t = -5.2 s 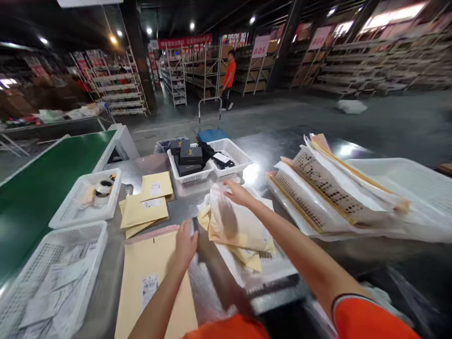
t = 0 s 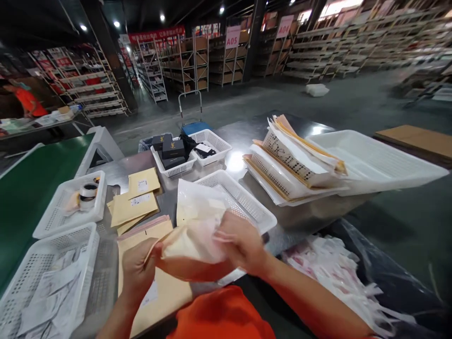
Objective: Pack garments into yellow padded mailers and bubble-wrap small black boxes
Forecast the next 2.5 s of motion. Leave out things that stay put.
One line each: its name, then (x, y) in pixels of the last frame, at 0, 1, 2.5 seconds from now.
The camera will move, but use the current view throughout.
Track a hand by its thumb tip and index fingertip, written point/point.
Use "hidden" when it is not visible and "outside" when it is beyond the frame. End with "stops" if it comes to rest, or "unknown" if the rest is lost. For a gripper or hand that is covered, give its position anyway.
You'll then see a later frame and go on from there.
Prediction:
garment in translucent white bag: (196, 248) (171, 226) (156, 261)
left hand: (149, 240)/(149, 255) (128, 218)/(135, 217) (106, 219)/(109, 228)
right hand: (233, 218)/(232, 230) (208, 201)/(218, 174) (178, 221)/(184, 217)

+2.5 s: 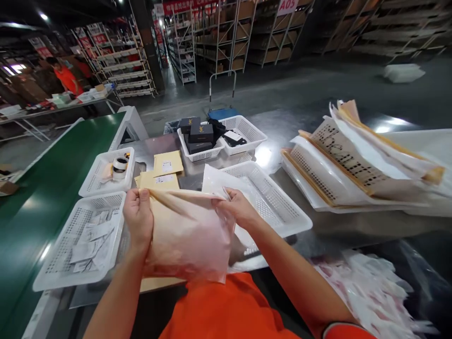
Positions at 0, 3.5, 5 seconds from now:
garment in translucent white bag: (187, 235) (227, 253) hidden
large yellow padded mailer with label: (157, 282) (168, 252) (153, 246)
left hand: (145, 188)/(147, 197) (138, 238)/(141, 238) (184, 260)/(191, 261)
right hand: (211, 203)/(215, 201) (245, 236)/(242, 230) unknown

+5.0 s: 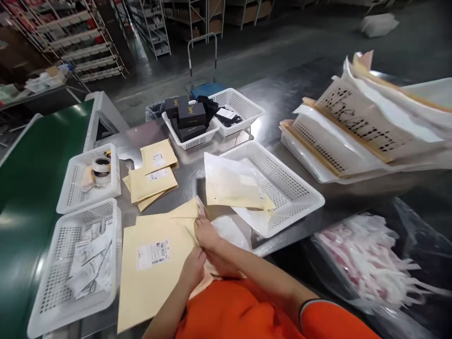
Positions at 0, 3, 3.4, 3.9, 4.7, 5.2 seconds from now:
large yellow padded mailer with label: (161, 256) (162, 250) (162, 249) (159, 253) (167, 251) (169, 246)
white adhesive backing strip: hidden (244, 257) (236, 240) (229, 241) (245, 267) (249, 252)
left hand: (197, 261)/(206, 260) (192, 249)/(187, 231) (193, 251)/(189, 232) (187, 246)/(182, 230) (152, 256)/(142, 251) unknown

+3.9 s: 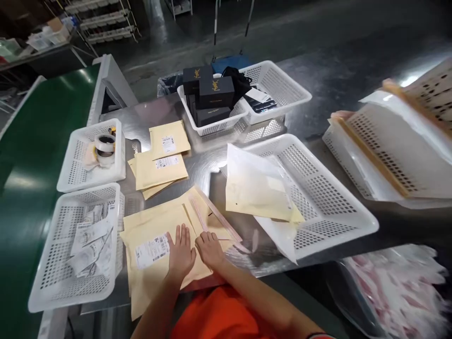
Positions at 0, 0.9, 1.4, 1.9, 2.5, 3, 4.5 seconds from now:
large yellow padded mailer with label: (161, 247) (169, 246) (172, 240) (145, 172) (156, 167) stops
flat yellowish garment in translucent bag: (257, 186) (257, 186) (257, 186) (257, 186) (257, 186) (265, 188) (279, 233)
white adhesive backing strip: (240, 250) (255, 280) (262, 265) (294, 293) hidden hidden hidden
left hand: (192, 246)/(188, 228) (154, 253)/(143, 244) unknown
right hand: (196, 242)/(197, 243) (219, 262)/(215, 261) (221, 260)/(217, 261) (247, 278)/(244, 279) unknown

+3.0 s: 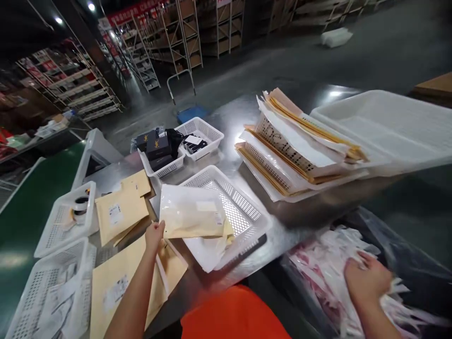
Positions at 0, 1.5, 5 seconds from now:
flat yellowish garment in translucent bag: (192, 212) (200, 247) (183, 245)
yellow and black tape dispenser: (81, 203) (81, 203) (101, 324)
left hand: (162, 221)/(159, 229) (168, 256)/(172, 251) (90, 300)/(102, 306)
right hand: (332, 244)/(331, 242) (178, 293)/(170, 262) outside/(139, 304)

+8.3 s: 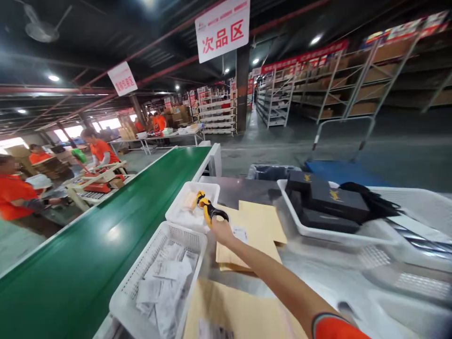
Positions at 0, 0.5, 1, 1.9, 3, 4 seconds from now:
yellow and black tape dispenser: (210, 209) (200, 194) (200, 199) stops
right hand: (215, 229)/(213, 224) (198, 204)/(198, 201) outside/(198, 267) unknown

